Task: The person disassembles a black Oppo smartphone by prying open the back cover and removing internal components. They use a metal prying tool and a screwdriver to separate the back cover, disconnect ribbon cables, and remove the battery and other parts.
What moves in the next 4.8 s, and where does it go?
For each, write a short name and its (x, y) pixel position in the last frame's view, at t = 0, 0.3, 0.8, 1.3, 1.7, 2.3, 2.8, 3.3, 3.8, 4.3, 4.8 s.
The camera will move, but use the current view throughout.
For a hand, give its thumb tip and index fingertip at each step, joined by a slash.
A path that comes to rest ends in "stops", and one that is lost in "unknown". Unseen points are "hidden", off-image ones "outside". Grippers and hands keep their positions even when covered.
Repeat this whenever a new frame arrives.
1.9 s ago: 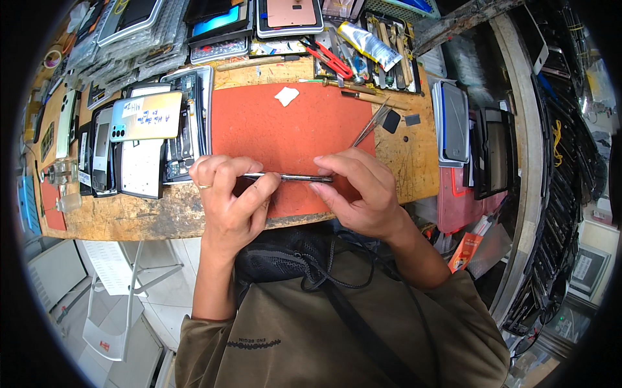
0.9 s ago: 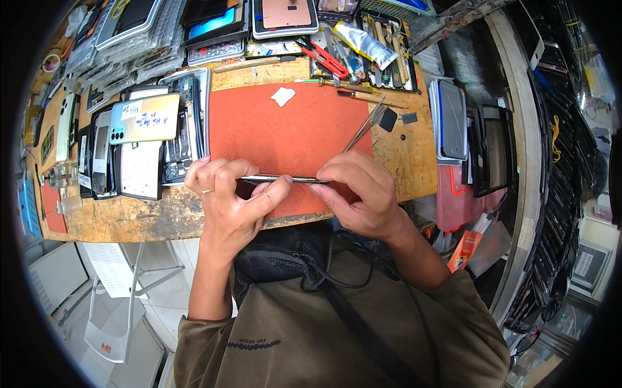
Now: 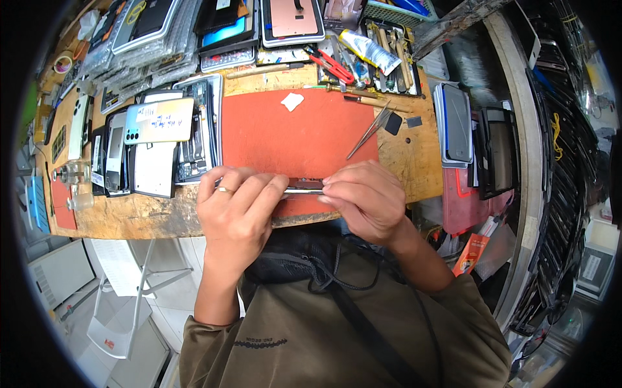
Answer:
black Oppo smartphone: (292, 186) (283, 156) (290, 167) (295, 180) (298, 178) (339, 164) (328, 179) (322, 186) (325, 189) (323, 193) (321, 195)
left hand: (274, 193)/(280, 179) (266, 164)/(259, 142) (243, 145)/(249, 143) (258, 164)/(255, 131) (275, 168)/(271, 140) (260, 150)/(252, 110) (302, 189)/(269, 99) (295, 198)/(269, 116) (296, 198)/(270, 119) (289, 196)/(269, 127) (287, 194)/(270, 134)
right hand: (328, 195)/(331, 185) (311, 201)/(303, 139) (311, 212)/(290, 185) (312, 216)/(285, 169) (320, 186)/(280, 177) (375, 141)/(310, 165) (379, 134)/(298, 168) (379, 138)/(291, 169) (383, 140)/(294, 174) (386, 143)/(294, 181) (387, 146)/(290, 187)

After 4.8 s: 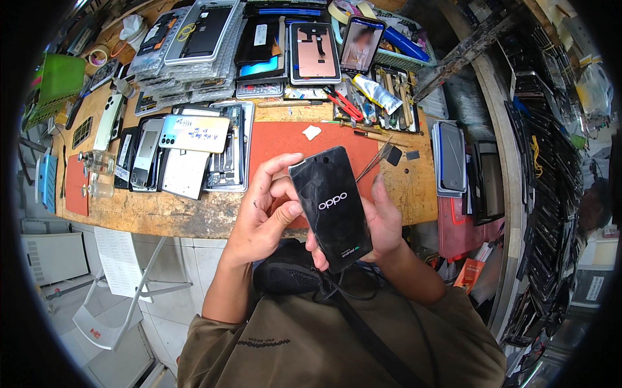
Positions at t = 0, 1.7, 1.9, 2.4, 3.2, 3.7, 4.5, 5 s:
black Oppo smartphone: (331, 208) (290, 188) (289, 185) (293, 186) (290, 183) (322, 206) (296, 181) (296, 200)
left hand: (303, 204)/(294, 156) (280, 195)/(283, 183) (281, 192)/(285, 180) (274, 177)/(284, 171) (296, 204)/(294, 185) (320, 228)/(322, 205) (248, 160)/(259, 160) (266, 158)/(261, 174)
right hand: (386, 172)/(306, 200) (315, 198)/(312, 203) (318, 197)/(309, 194) (322, 195)/(312, 197) (322, 216)/(313, 204) (329, 189)/(325, 185) (312, 187)/(308, 173) (312, 204)/(303, 185)

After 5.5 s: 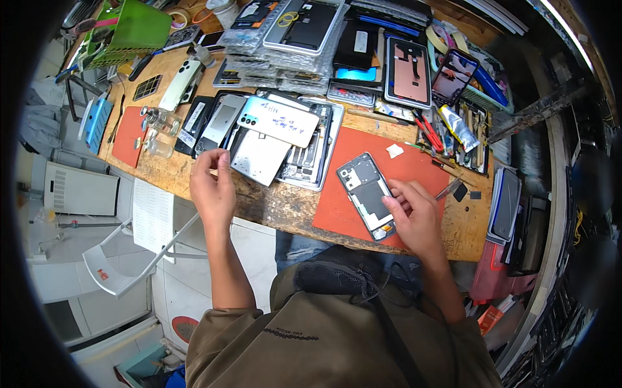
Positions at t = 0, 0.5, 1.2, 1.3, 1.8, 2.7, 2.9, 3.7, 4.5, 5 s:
black Oppo smartphone: (367, 196) (372, 197) (365, 187) (366, 187) (382, 176) (404, 199) (405, 199) (402, 197) (412, 203) (402, 203)
black SIM card tray: hidden hidden (269, 127) (269, 127) (270, 134) (371, 176) (366, 175) (364, 175) (378, 176) (368, 182)
blue-gold phone back cover with handwritten labels: (278, 120) (278, 120) (296, 108) (302, 113) stops
left hand: (228, 154)/(229, 154) (252, 151)/(250, 148) (259, 131)/(253, 123) (266, 133)/(257, 130) (261, 143)/(260, 140) (352, 173)/(351, 171) (349, 174)/(348, 172) (350, 172)/(349, 171) (365, 187)/(363, 173) (358, 189)/(360, 176)
right hand: (389, 198)/(391, 184) (425, 232)/(426, 222) (359, 206)/(368, 181) (363, 208)/(380, 178) (386, 198)/(394, 183) (415, 208)/(400, 192) (415, 207)/(402, 192) (404, 210)/(402, 187) (420, 209)/(408, 189) (405, 215)/(399, 192)

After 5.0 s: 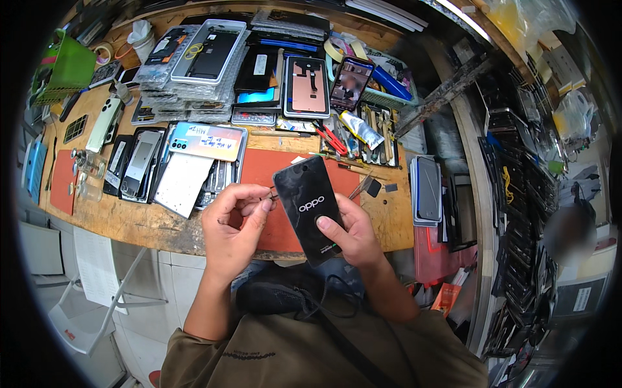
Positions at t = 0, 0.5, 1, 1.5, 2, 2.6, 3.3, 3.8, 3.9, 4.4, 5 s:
black Oppo smartphone: (311, 210) (300, 223) (300, 226) (298, 200) (270, 210) (288, 218) stops
left hand: (266, 204)/(265, 191) (263, 211)/(262, 178) (266, 204)/(268, 178) (185, 185)/(185, 178) (162, 198)/(161, 193) (168, 170)/(166, 170) (213, 241)/(213, 246) (264, 289)/(264, 302) (289, 313)/(284, 328) (322, 330)/(324, 339) (321, 273)/(316, 283)
right hand: (318, 220)/(309, 200) (308, 235)/(298, 191) (316, 229)/(290, 195) (306, 213)/(308, 176) (282, 234)/(276, 210) (325, 239)/(327, 238) (347, 373)/(337, 370) outside outside outside (349, 166)/(351, 157)

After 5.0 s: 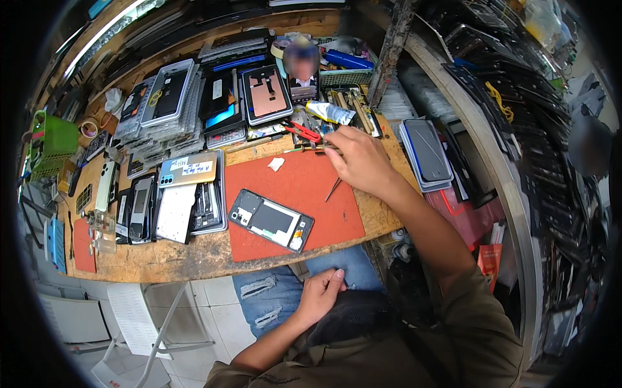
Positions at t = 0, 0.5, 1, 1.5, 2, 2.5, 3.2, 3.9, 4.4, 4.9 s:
small brass-colored screwdriver: (321, 148) (305, 151) (287, 153) (319, 190) (315, 219) hidden hidden hidden hidden (353, 190)
small white crumpled wipe: (276, 164) (276, 164) (276, 164) (276, 164) (276, 164) (276, 164) (276, 164) (276, 164) (276, 164) (199, 203)
left hand: (340, 272)/(339, 285) (309, 301)/(312, 297) (272, 250)/(275, 238) (281, 238)/(270, 211) (289, 235)/(274, 209) (292, 227)/(288, 198) (269, 210)/(273, 189) (272, 167)/(272, 160) (264, 170)/(267, 165) (195, 206)/(192, 211)
right hand: (329, 152)/(328, 142) (315, 158)/(312, 153) (293, 157)/(294, 146) (309, 201)/(306, 184) (314, 228)/(299, 211) (310, 217)/(291, 204) (307, 209)/(302, 203) (308, 212)/(303, 198) (310, 212)/(294, 195) (349, 177)/(339, 161)

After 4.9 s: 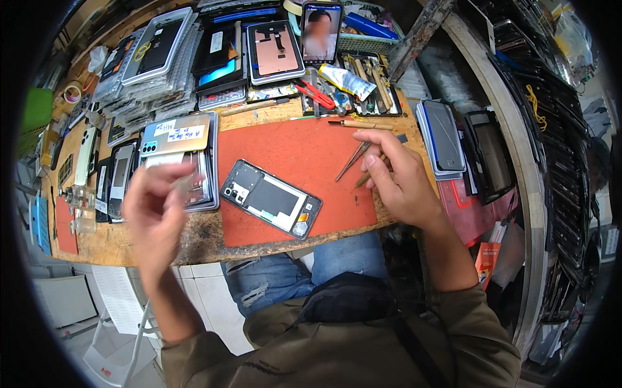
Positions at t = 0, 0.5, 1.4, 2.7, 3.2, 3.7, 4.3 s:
small brass-colored screwdriver: (369, 173) (356, 150) (359, 147) (367, 161) (360, 162) (318, 209) hidden
metal tweezers: (354, 160) (334, 146) (340, 143) stops
left hand: (178, 184)/(175, 191) (147, 275)/(147, 272) (153, 220)/(153, 217) (151, 191)/(149, 192) (154, 179)/(150, 179) (287, 222)/(287, 202) (291, 213)/(293, 195)
right hand: (365, 157)/(354, 136) (349, 144)/(353, 122) (346, 147)/(354, 128) (355, 153)/(368, 154) (349, 156)/(362, 156) (323, 206)/(332, 200) (310, 211)/(320, 201)

